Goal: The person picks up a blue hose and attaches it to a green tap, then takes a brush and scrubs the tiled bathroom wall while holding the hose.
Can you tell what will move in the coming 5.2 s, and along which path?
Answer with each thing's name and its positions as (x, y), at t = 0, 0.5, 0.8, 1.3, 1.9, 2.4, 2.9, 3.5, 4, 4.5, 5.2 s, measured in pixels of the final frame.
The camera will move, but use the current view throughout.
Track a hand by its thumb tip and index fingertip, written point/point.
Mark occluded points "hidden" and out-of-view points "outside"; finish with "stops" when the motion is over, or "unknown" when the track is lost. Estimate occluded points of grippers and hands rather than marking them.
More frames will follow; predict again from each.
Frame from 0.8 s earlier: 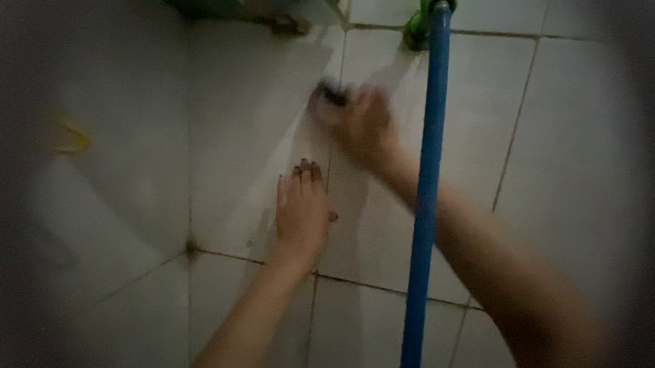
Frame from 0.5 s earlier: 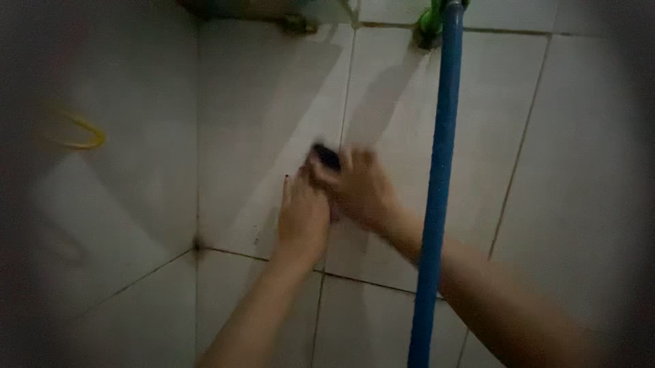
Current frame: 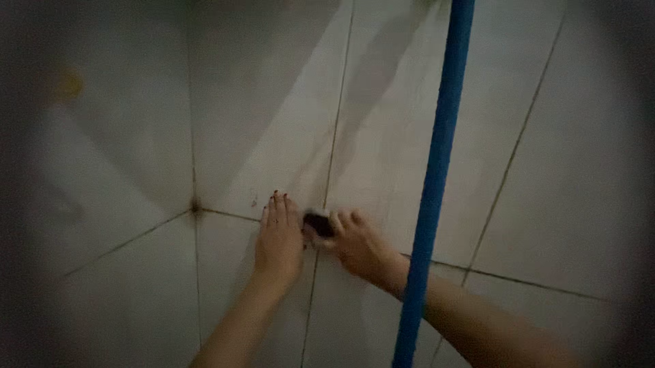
black scrub brush with white bristles: (320, 224) (317, 236) (422, 234) (348, 253) (378, 249) (408, 270) (365, 275) (422, 303) outside outside outside
left hand: (292, 238)/(284, 194) (307, 266)/(292, 224) (318, 269)/(293, 232) (342, 290)/(338, 248) (338, 288)/(325, 248) (322, 303)/(314, 265) outside/(323, 331) (402, 357)/(391, 301) outside/(495, 345) outside outside
right hand: (333, 233)/(322, 217) (323, 259)/(299, 240) (404, 254)/(393, 235) (356, 276)/(332, 265) (389, 268)/(365, 256) (414, 290)/(386, 276) (380, 292)/(353, 281) (435, 330)/(413, 317) outside outside outside

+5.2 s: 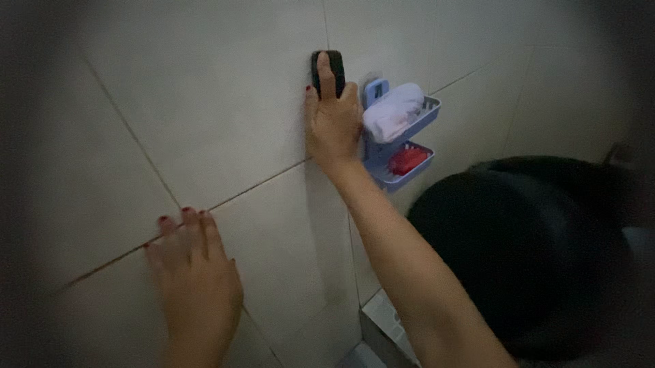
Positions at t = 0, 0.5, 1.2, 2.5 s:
black scrub brush with white bristles: (329, 75) (320, 136) (358, 211) (242, 246)
left hand: (231, 254)/(200, 203) (266, 213)/(269, 163) (297, 252)/(301, 210) (217, 339)/(188, 295)
right hand: (310, 99)/(325, 83) (301, 156)/(314, 127) (342, 213)/(355, 199) (236, 261)/(229, 241)

